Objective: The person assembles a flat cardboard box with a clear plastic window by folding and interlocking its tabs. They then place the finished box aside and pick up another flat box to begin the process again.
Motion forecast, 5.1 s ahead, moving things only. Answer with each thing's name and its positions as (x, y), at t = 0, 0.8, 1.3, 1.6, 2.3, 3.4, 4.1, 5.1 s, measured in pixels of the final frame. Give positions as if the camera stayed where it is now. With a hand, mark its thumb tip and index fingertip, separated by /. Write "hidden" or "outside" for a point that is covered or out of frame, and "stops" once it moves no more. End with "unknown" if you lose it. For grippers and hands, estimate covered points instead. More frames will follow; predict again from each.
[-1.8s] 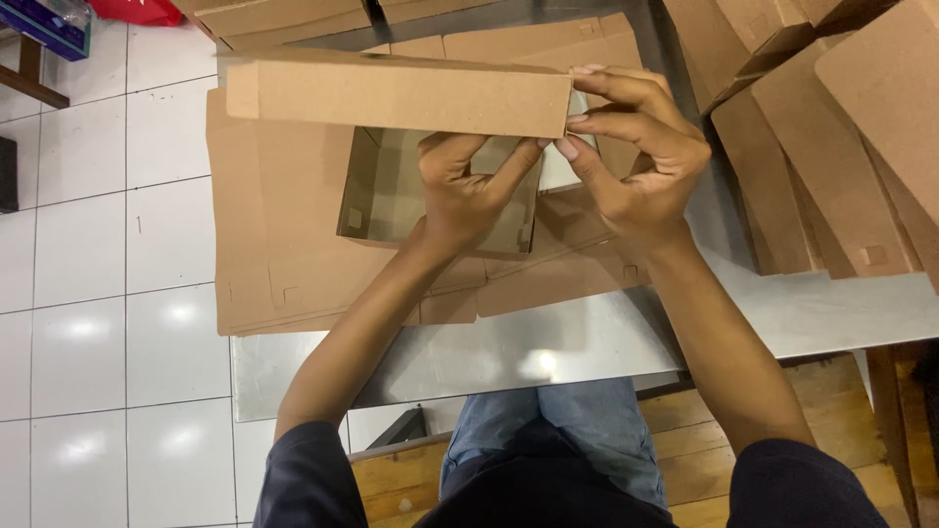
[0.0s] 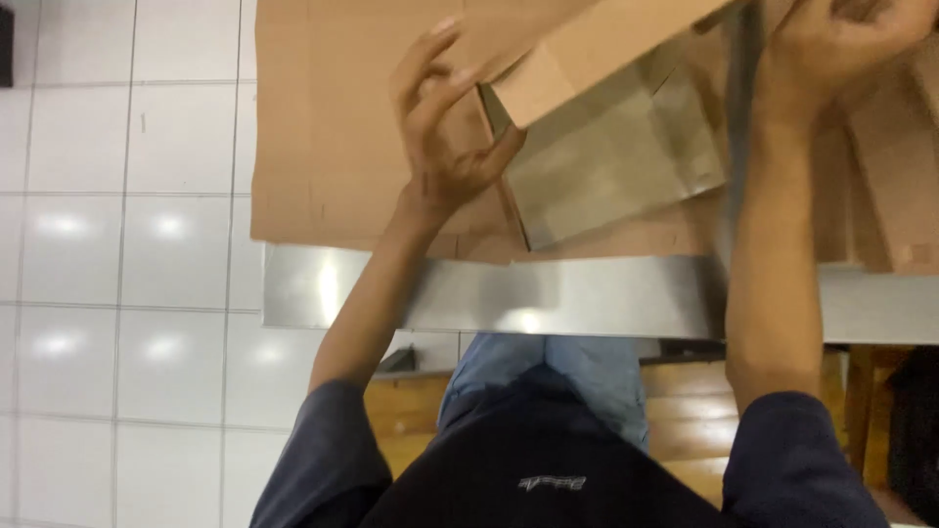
assembled cardboard box with window: (602, 103) (582, 86) (605, 80) (607, 80) (601, 82) (597, 79) (596, 81) (612, 78)
left hand: (498, 118)/(462, 95) (454, 98)/(497, 83) (522, 134)/(537, 124) (541, 142)/(543, 129) (546, 141)/(546, 134) (552, 141)/(553, 136) (553, 129)/(560, 130) (553, 129)/(566, 130)

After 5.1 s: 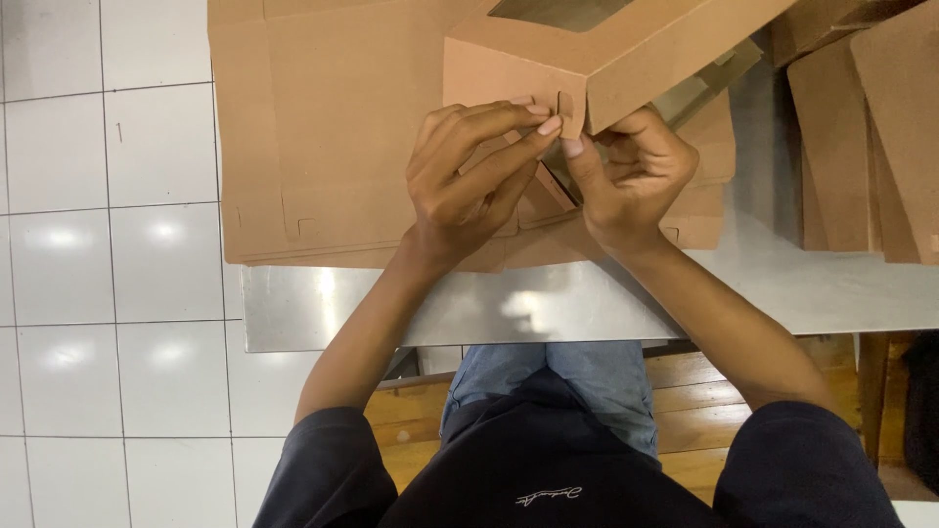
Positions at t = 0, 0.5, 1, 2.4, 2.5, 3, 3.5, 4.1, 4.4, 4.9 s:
assembled cardboard box with window: (605, 66) (614, 66) (615, 83) (596, 93) (606, 95) (574, 96) (565, 83) (594, 31) (602, 36) (610, 19)
left hand: (538, 131)/(553, 133) (540, 134)/(549, 140) (487, 103)/(475, 126) (439, 91)/(429, 29) (469, 99)/(464, 19) (479, 103)/(455, 5) (449, 229)/(425, 82) (476, 93)/(448, 112) (475, 87)/(477, 83) (461, 73)/(429, 23)
right hand: (570, 132)/(584, 126) (558, 144)/(562, 131) (570, 143)/(569, 103) (675, 218)/(672, 234) (711, 190)/(731, 210) (717, 45)/(697, 88) (686, 25)/outside (582, 132)/(593, 47) (599, 90)/(615, 32) (581, 106)/(574, 70)

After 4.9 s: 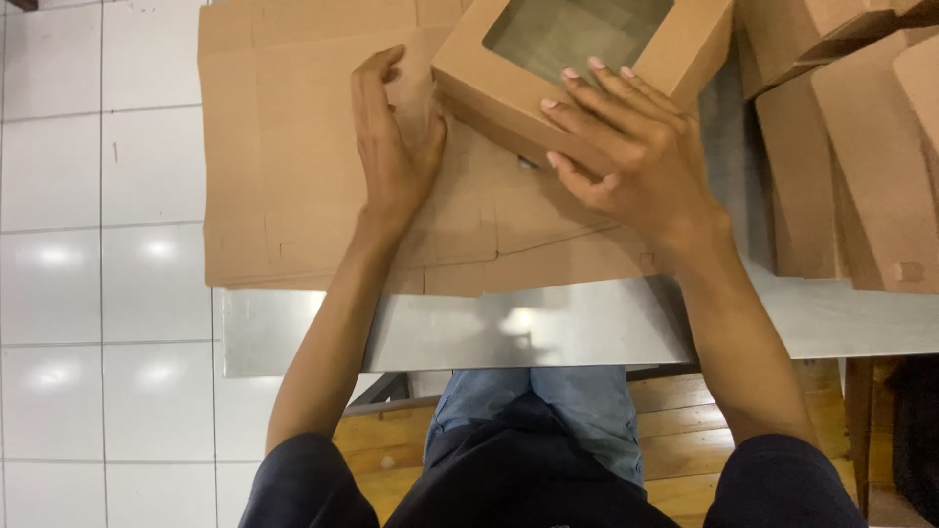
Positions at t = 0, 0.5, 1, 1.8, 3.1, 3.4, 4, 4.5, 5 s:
assembled cardboard box with window: (580, 59) (551, 58) (551, 59) (558, 53) (574, 62) (575, 56) (561, 89) (521, 102) (516, 100)
left hand: (441, 105)/(408, 59) (563, 179)/(512, 109) (557, 177)/(498, 101) (530, 170)/(439, 83) (523, 182)/(459, 77) (538, 194)/(487, 73) (481, 118)/(462, 80) (422, 81)/(407, 54) (496, 133)/(465, 56)
right hand: (555, 138)/(546, 106) (534, 160)/(520, 113) (537, 166)/(520, 114) (524, 150)/(515, 107) (523, 167)/(509, 121) (529, 164)/(510, 122) (602, 101)/(622, 67) (580, 103)/(635, 18) (546, 132)/(603, 48)

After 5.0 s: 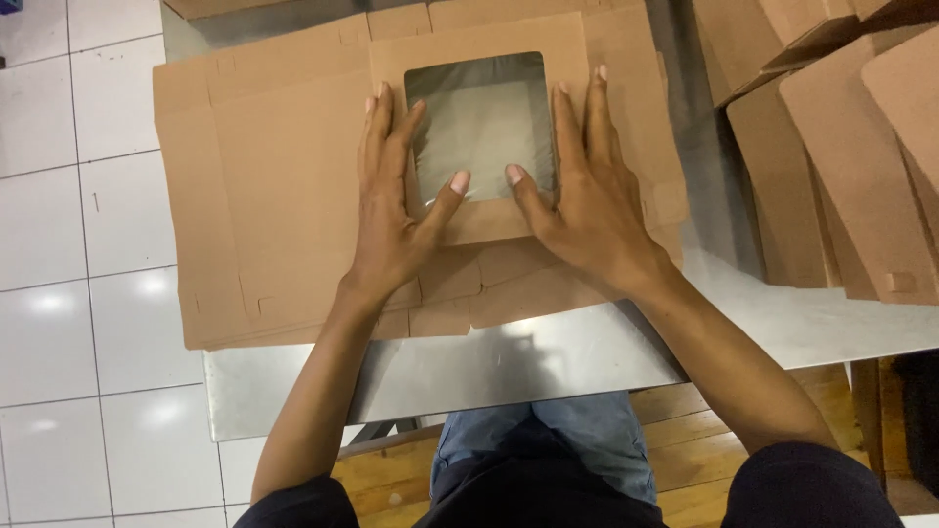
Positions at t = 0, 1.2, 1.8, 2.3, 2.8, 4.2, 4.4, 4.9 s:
assembled cardboard box with window: (481, 135) outside outside outside outside stops
left hand: (461, 177)/(420, 104) outside outside outside (573, 260)/(524, 162) (464, 314)/(424, 197) (467, 313)/(427, 201) (466, 306)/(423, 203)
right hand: (512, 170)/(561, 80) outside outside unknown

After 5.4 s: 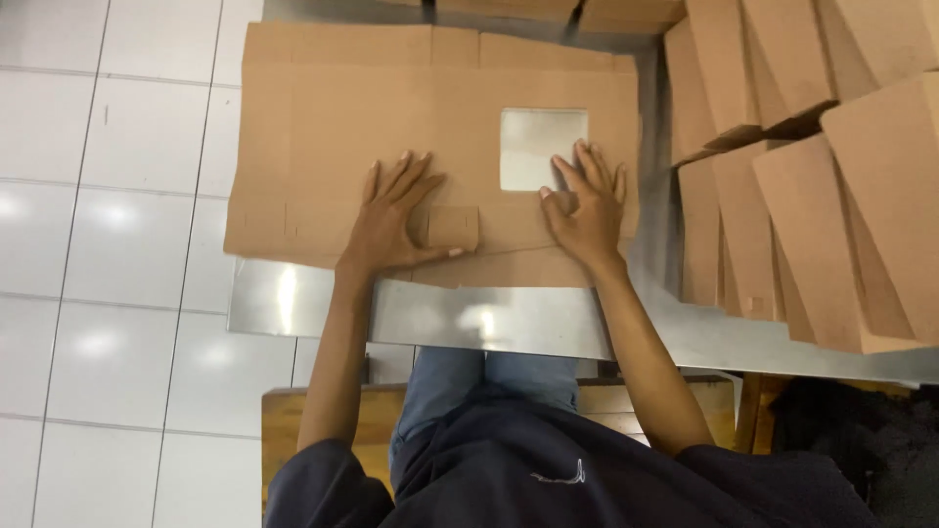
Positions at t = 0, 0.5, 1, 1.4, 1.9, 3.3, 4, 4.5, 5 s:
flat cardboard box blank with window: (440, 147) (440, 147) (448, 139) (446, 143) (420, 138) (431, 202) (427, 208) (420, 209) (432, 161)
left hand: (454, 260)/(445, 180) (455, 264)/(449, 174) (456, 256)/(453, 216) (459, 223)/(457, 219) (444, 170)/(442, 173) (431, 62)/(415, 28) (473, 204)/(442, 151) (476, 206)/(443, 156) (482, 155)/(450, 108)
right hand: (541, 196)/(551, 162) (541, 188)/(549, 155) (572, 176)/(561, 165) (564, 223)/(559, 206) (592, 212)/(583, 193) (572, 138)/(622, 147) (512, 183)/(522, 146) (554, 198)/(578, 161) (498, 246)/(501, 204)

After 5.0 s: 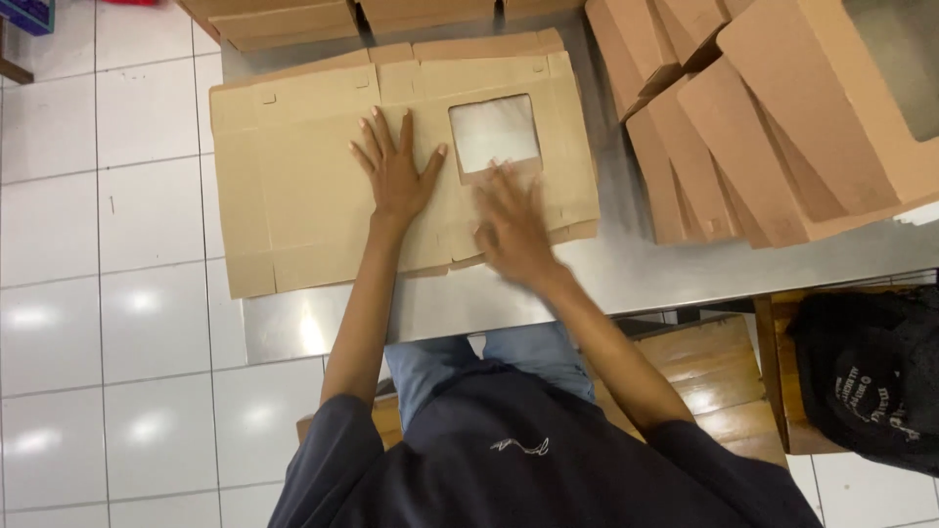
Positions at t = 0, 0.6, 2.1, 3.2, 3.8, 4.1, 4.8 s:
flat cardboard box blank with window: (403, 164) (400, 162) (390, 174) (355, 192) (343, 190) (344, 182) (343, 190)
left hand: (446, 147)/(408, 113) (392, 242)/(338, 213) (533, 224)/(527, 173) (518, 244)/(512, 192) (502, 245)/(494, 153) (506, 234)/(489, 140) (512, 228)/(480, 134)
right hand: (477, 225)/(472, 186) (451, 246)/(450, 206) (557, 207)/(572, 172) (527, 205)/(510, 187) (498, 211)/(487, 194) (502, 199)/(496, 168) (479, 115)/(476, 78)

